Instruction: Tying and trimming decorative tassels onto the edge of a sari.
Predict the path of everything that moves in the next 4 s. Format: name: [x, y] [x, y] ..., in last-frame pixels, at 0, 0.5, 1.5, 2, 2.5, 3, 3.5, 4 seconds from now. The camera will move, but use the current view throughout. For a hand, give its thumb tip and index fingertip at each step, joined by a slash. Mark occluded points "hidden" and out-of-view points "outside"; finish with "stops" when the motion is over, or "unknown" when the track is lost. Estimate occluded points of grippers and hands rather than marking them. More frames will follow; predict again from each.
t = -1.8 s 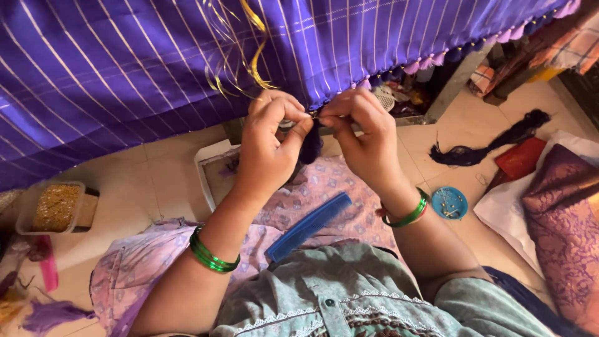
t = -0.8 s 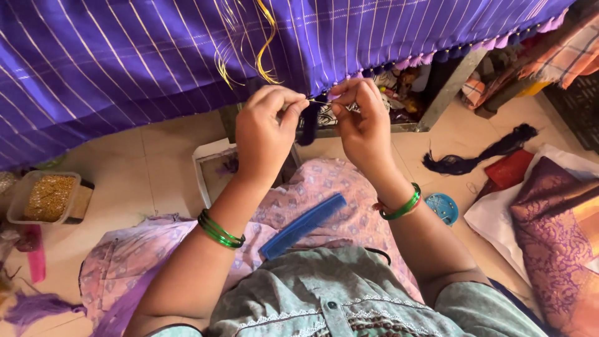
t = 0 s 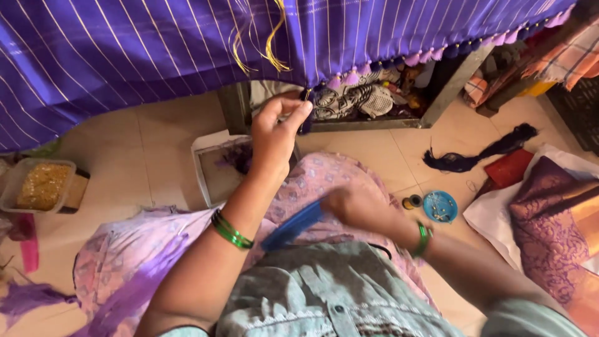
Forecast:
black-handled scissors: [378, 249] [357, 254] [376, 146] [405, 127] [384, 111] [368, 104] [372, 133] [337, 231]
dark purple thread bunch with needle: [306, 117] [319, 113] [308, 123] [312, 100] [301, 113] [307, 123] [303, 145] [315, 168]
left hand: [309, 106]/[306, 107] [312, 88]/[309, 92] [293, 99]/[288, 100] [315, 80]/[314, 85] [300, 95]/[308, 92] [305, 101]/[312, 101] [300, 127]/[304, 126] [298, 147]/[309, 148]
right hand: [333, 208]/[327, 204] [389, 283]/[374, 263] [396, 182]/[394, 179] [436, 169]/[437, 147] [419, 151]/[428, 117] [405, 144]/[416, 109] [405, 161]/[412, 143] [325, 213]/[313, 191]

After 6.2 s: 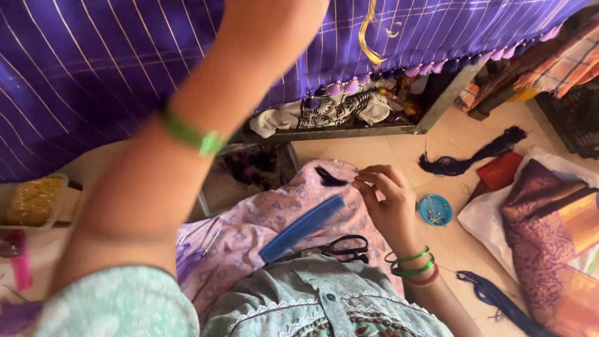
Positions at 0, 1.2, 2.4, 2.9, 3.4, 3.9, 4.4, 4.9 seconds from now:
dark purple thread bunch with needle: [330, 178] [351, 180] [302, 165] [317, 141] [302, 144] [322, 104] [303, 151] [299, 142]
gold thread bundle: [366, 28] [350, 48] stops
purple striped sari: [183, 56] [260, 69] [230, 77] [225, 81] [223, 77] [227, 71] [232, 72] [233, 70]
left hand: [321, 22]/[325, 28] [320, 108]/[331, 105] [292, 129]/[305, 150] [302, 129]/[312, 139] [297, 123]/[313, 134] [296, 117]/[308, 133] [299, 138]/[308, 140] [294, 142]/[293, 138]
right hand: [358, 182]/[362, 177] [358, 173]/[355, 167] [304, 141]/[309, 135] [317, 123]/[322, 117] [336, 102]/[343, 104] [380, 58]/[392, 63] [338, 174]/[331, 179] [308, 115]/[299, 120]

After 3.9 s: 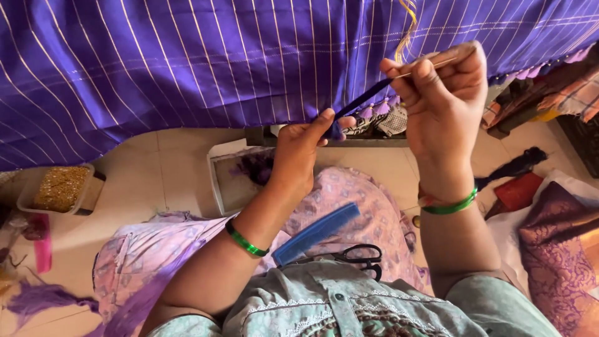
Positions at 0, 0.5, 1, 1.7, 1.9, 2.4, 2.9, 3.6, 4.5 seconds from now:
blue comb: [315, 234] [315, 234] [315, 234] [316, 226] [329, 223] [391, 140] [382, 143] [380, 135] [383, 161]
dark purple thread bunch with needle: [359, 101] [333, 146] [329, 137] [325, 121] [327, 137] [323, 137] [322, 137] [320, 146] [317, 141]
purple striped sari: [271, 64] [275, 65] [275, 64] [281, 87] [276, 80] [270, 62] stops
left hand: [330, 113]/[339, 129] [330, 133]/[338, 136] [324, 137]/[323, 133] [334, 104]/[338, 115] [336, 111]/[342, 120] [326, 112]/[332, 122] [326, 114]/[330, 122] [323, 116]/[325, 124] [322, 115]/[325, 122]
right hand: [423, 60]/[433, 65] [369, 168]/[360, 173] [341, 112]/[331, 117] [315, 234]/[309, 218] [338, 226]/[325, 220] [360, 145]/[349, 146] [363, 140]/[351, 132] [374, 134]/[352, 121] [356, 174]/[350, 167]

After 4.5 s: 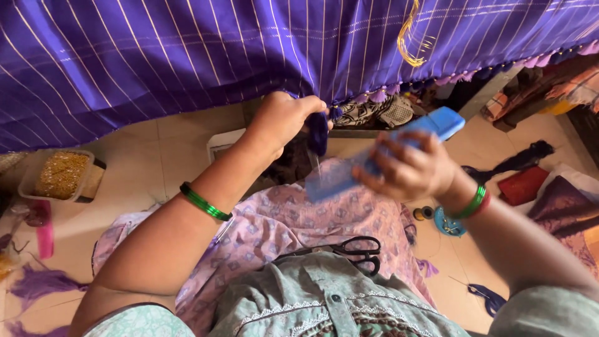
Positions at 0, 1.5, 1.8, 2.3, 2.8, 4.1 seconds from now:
blue comb: [386, 154] [310, 230] stops
dark purple thread bunch with needle: [317, 133] [327, 128] [330, 142] hidden hidden [330, 135]
purple striped sari: [267, 47] [265, 41] [273, 34] [274, 31] [272, 28] [248, 35]
left hand: [322, 104]/[326, 112] [330, 129]/[317, 118] [331, 121]/[336, 128] [329, 115]/[329, 118] [327, 113]/[327, 116] [332, 116]/[336, 123]
right hand: [357, 168]/[350, 161] [335, 109]/[331, 118] [338, 133]/[327, 140] [431, 74]/[435, 64] [432, 64]/[434, 63] [368, 126]/[361, 125]

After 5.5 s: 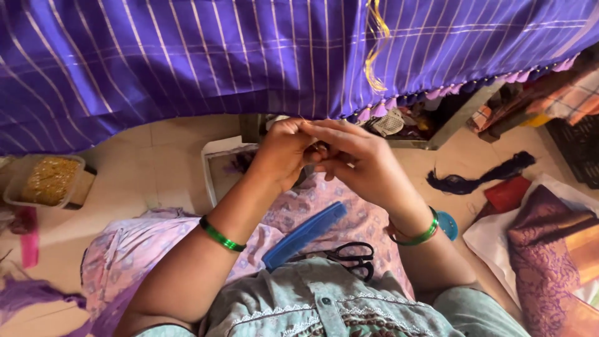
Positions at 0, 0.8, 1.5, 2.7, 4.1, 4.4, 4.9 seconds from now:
dark purple thread bunch with needle: hidden [323, 137] [310, 147] [294, 137] [294, 133] [304, 128] [311, 130]
left hand: [320, 130]/[325, 137] [321, 121]/[328, 128] [322, 130]/[322, 134] [314, 127]/[314, 124] [310, 129]/[307, 125] [316, 126]/[313, 118] [320, 131]/[310, 126]
right hand: [324, 166]/[310, 129] [345, 176]/[341, 145] [326, 112]/[316, 107] [323, 130]/[314, 124] [310, 112]/[300, 109] [315, 100]/[314, 90] [326, 117]/[324, 117]

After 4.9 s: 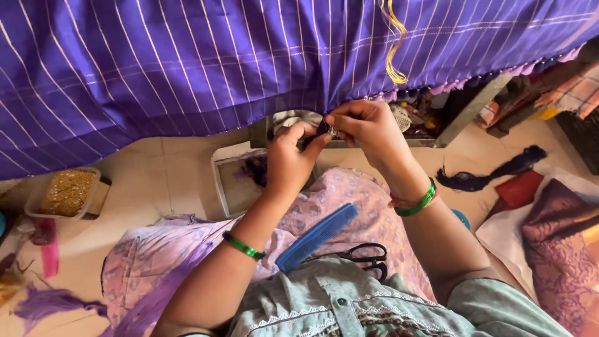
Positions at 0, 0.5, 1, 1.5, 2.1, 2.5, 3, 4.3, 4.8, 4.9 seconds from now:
dark purple thread bunch with needle: [317, 132] [318, 136] [324, 137] [331, 138] [339, 144] [325, 139] [334, 130] [330, 140] stops
left hand: [326, 132]/[316, 127] [314, 118]/[310, 117] [332, 130]/[329, 124] [321, 125]/[321, 127] [334, 132]/[331, 134] [337, 142]/[336, 136] [315, 120]/[330, 103] [327, 120]/[326, 121] [332, 126]/[328, 125] [332, 127]/[331, 128]
right hand: [332, 118]/[330, 118] [332, 123]/[332, 123] [345, 131]/[340, 128] [333, 124]/[327, 110] [345, 130]/[345, 121] [354, 108]/[362, 112] [347, 125]/[347, 121] [340, 119]/[345, 89] [342, 122]/[342, 115] [344, 128]/[342, 119]

